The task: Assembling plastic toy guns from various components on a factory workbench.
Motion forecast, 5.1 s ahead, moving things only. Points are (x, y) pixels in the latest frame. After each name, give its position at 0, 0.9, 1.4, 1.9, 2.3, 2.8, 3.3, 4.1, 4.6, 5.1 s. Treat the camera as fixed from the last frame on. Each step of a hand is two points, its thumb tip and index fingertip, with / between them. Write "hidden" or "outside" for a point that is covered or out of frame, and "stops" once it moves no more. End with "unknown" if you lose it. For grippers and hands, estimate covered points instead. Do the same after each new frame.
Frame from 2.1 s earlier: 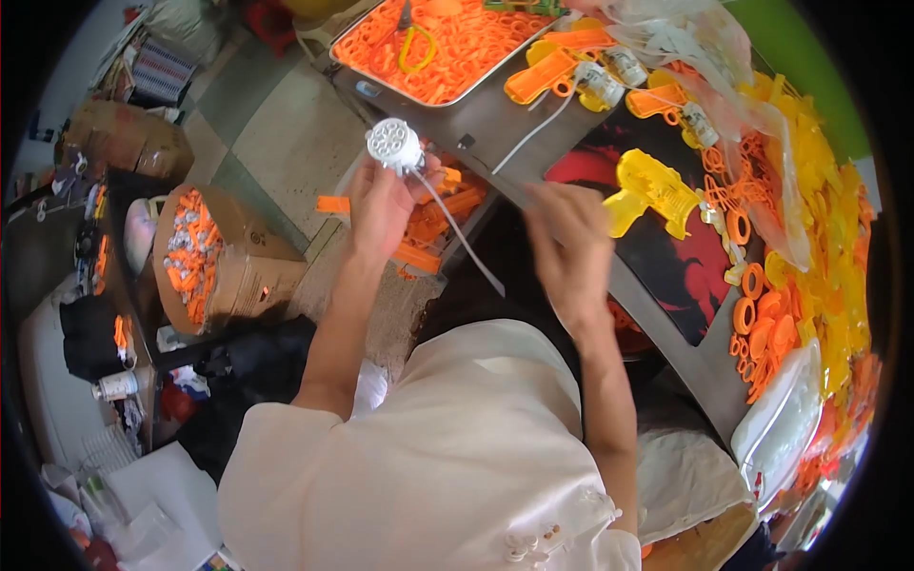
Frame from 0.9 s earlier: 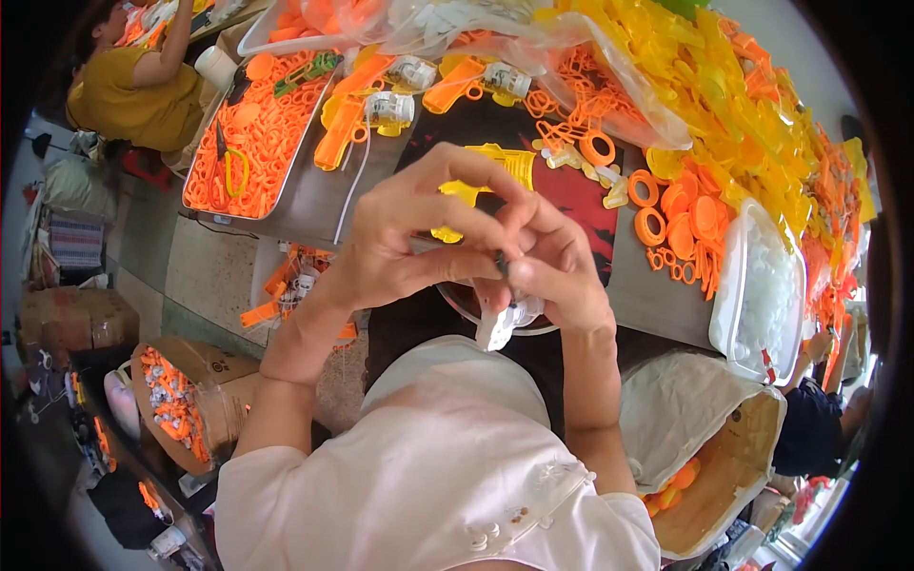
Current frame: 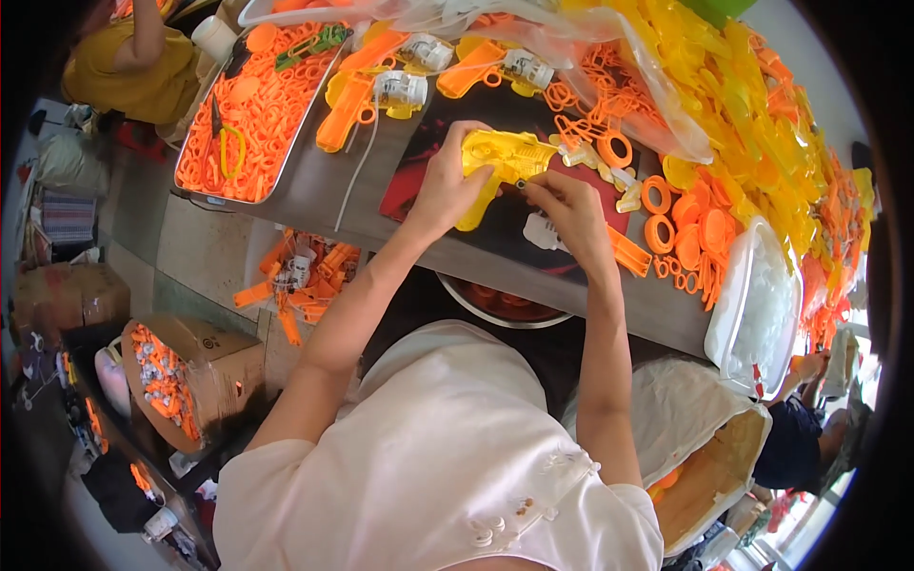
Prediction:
yellow toy gun shell half: (500, 156) (487, 172) (504, 161) (500, 158) (481, 162) (465, 178) (475, 183) (490, 142) (482, 139) (479, 139)
white motor mechanism with tube: (544, 231) (531, 232) (531, 232) (544, 206) (508, 158) (500, 162) (522, 166) (526, 195) (520, 183) (515, 185)
orange toy gun grip insert: (627, 253) (621, 248) (599, 238) (603, 135) (540, 115) (460, 147) (467, 159) (480, 164) stops
left hand: (490, 163)/(484, 134) (484, 190)/(478, 152) (502, 184)/(492, 176) (491, 175)/(482, 171) (471, 166)/(463, 138) (457, 165)/(453, 130) (455, 169)/(467, 141) (474, 176)/(475, 143) (483, 183)/(481, 150) (481, 185)/(478, 149)
right hand: (524, 192)/(525, 194) (509, 195)/(524, 197) (605, 242)/(624, 219) (632, 146)/(632, 135) (565, 136)/(554, 104) (490, 178)/(509, 145) (515, 176)/(532, 150) (518, 195)/(517, 171) (524, 157)/(520, 153) (516, 163)/(511, 149)

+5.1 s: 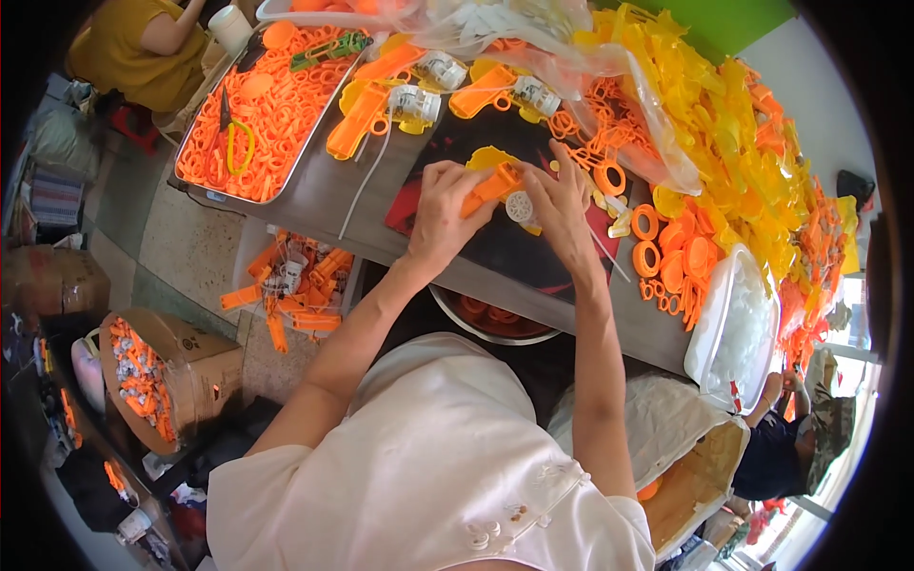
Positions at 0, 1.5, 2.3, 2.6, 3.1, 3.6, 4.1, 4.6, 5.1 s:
yellow toy gun shell half: (491, 160) (520, 168) (532, 205) (528, 204) (530, 205) (542, 180) (542, 180) (540, 182) (528, 199)
white motor mechanism with tube: (523, 207) (540, 206) (554, 186) (545, 176) (533, 178) (528, 158) (547, 162) (549, 164) (552, 193)
orange toy gun grip insert: (491, 187) (508, 183) (476, 202) (463, 209) (455, 217) (474, 200) (475, 195) (468, 199) (478, 205)
left hand: (486, 204)/(489, 169) (499, 181)/(516, 169) (539, 193)/(567, 161) (525, 187)/(549, 154) (519, 195)/(539, 163) (516, 170)/(538, 138) (527, 171)/(551, 153) (532, 178)/(551, 149) (538, 189)/(557, 161)
right hand: (522, 185)/(517, 172) (529, 219)/(514, 192) (579, 172)/(574, 182) (542, 236)/(559, 223) (527, 229)/(564, 179) (525, 203)/(568, 150) (534, 199)/(570, 150) (525, 194)/(567, 150) (534, 221)/(572, 178)

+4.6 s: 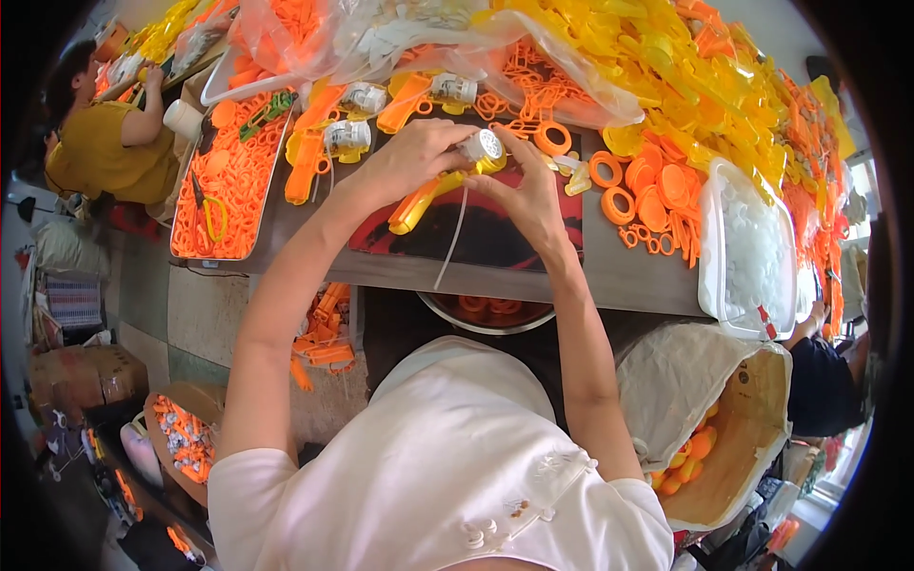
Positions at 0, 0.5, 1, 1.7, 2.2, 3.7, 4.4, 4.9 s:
yellow toy gun shell half: (478, 167) (476, 187) (485, 180) (496, 196) (495, 194) (459, 181) (483, 199) (488, 174)
white motor mechanism with tube: (481, 147) (498, 173) (493, 175) (506, 184) (502, 180) (485, 153) (497, 181) (511, 175)
orange toy gun grip insert: (417, 204) (431, 208) (461, 186) (431, 220) (434, 213) (413, 208) (430, 215) (463, 190)
left hand: (468, 166)/(479, 133) (480, 174)/(492, 142) (479, 194)/(474, 180) (486, 181)/(484, 176) (487, 175)/(496, 159) (462, 168)/(478, 136) (473, 189)/(491, 165) (485, 198)/(467, 168)
right hand: (467, 183)/(497, 128) (487, 205)/(514, 153) (500, 204)/(506, 167) (502, 217)/(501, 166) (501, 213)/(502, 163) (469, 189)/(508, 123) (493, 214)/(520, 160) (626, 241)/(633, 245)

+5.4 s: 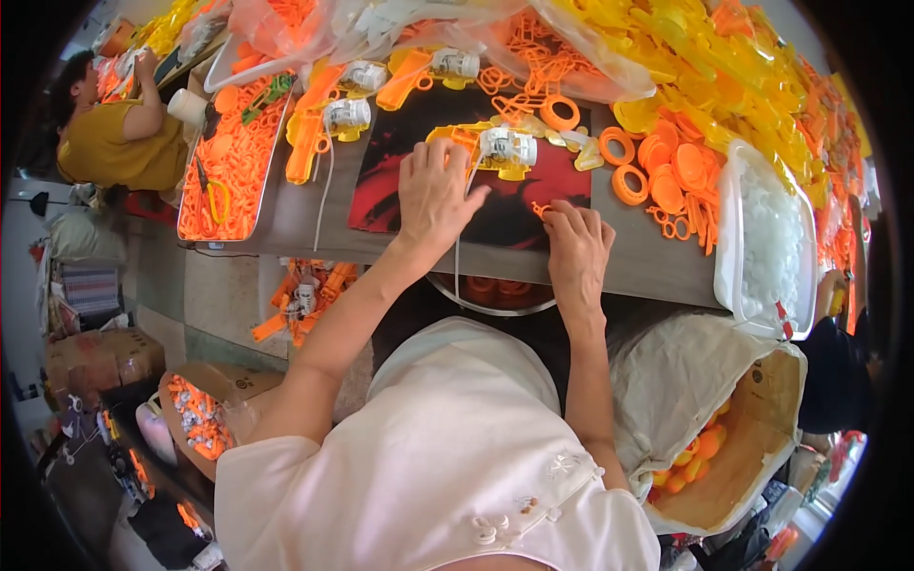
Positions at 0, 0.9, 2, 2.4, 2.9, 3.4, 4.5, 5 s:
yellow toy gun shell half: (474, 148) (476, 143) (486, 161) (438, 105) (425, 93) stops
white motor mechanism with tube: (507, 148) (507, 146) (504, 150) (457, 98) stops
orange toy gun grip insert: (451, 148) (455, 189) (455, 167) (430, 143) (402, 117) stops
small orange trigger ring: (543, 211) (480, 179) hidden hidden (425, 120) stops
bunch of yellow gun shells: hidden hidden hidden (734, 62) (734, 62) (714, 24) (695, 60) (695, 60)
left hand: (474, 185)/(463, 159) (469, 154)/(460, 134) (485, 183)/(479, 136) (424, 118)/(434, 86) (488, 168)/(500, 145) (475, 173)/(489, 151) stops
right hand: (550, 223)/(554, 214) (479, 189)/(482, 173) (518, 182)/(515, 166) (518, 93)/(514, 76) (736, 107)/(751, 118) (738, 31)/(742, 41) (742, 35)/(735, 46) (739, 54)/(748, 60)

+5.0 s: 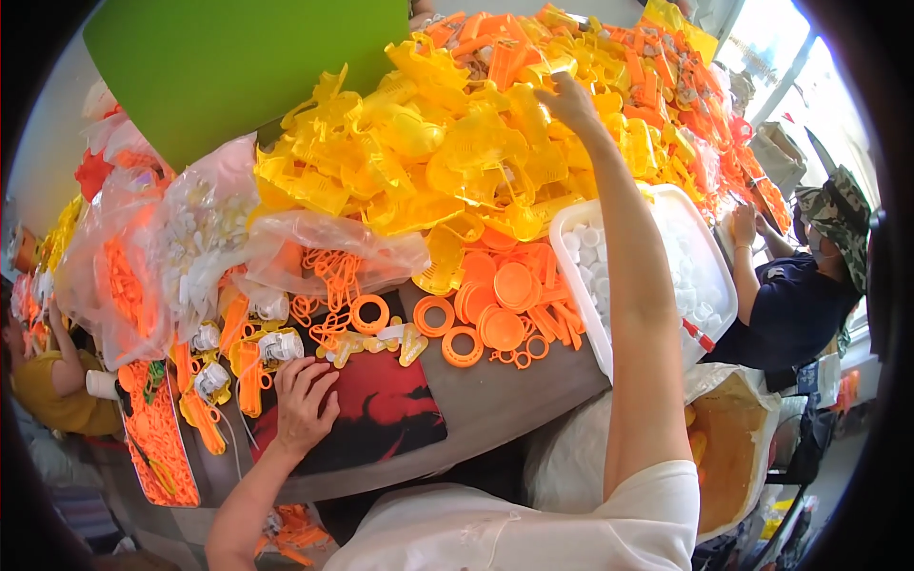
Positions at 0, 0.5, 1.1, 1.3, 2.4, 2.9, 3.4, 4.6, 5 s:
yellow toy gun shell half: hidden hidden hidden hidden (544, 84) (501, 109) (577, 94) hidden hidden
right hand: (529, 92)/(543, 89) (569, 128)/(552, 117) (559, 118)/(562, 110) (570, 122)/(569, 120) (525, 90)/(550, 83) (494, 128)/(507, 115) (578, 77)/(578, 60) (544, 235)/(535, 201) (534, 212)/(529, 190)

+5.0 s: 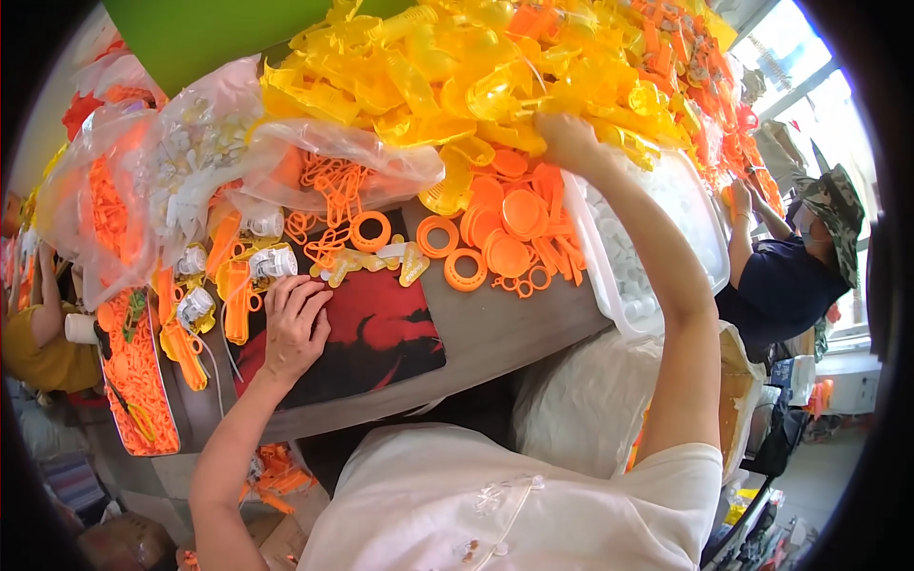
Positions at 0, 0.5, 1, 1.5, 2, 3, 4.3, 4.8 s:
cluster of yellow gun shell halves: hidden hidden hidden hidden (582, 94) (572, 101) (611, 77) (530, 35)
left hand: (320, 313)/(325, 296) (317, 315)/(322, 298) (317, 315)/(322, 298) (317, 316)/(321, 299) (317, 314)/(322, 298) (316, 314)/(320, 299) (344, 319)/(349, 298) outside/(471, 7)
right hand: (545, 152)/(542, 130) (557, 84)/(552, 72) (599, 43)/(599, 45) (597, 101)/(596, 99) (603, 97)/(604, 94) (583, 128)/(589, 102) (655, 66)/(645, 66) outside

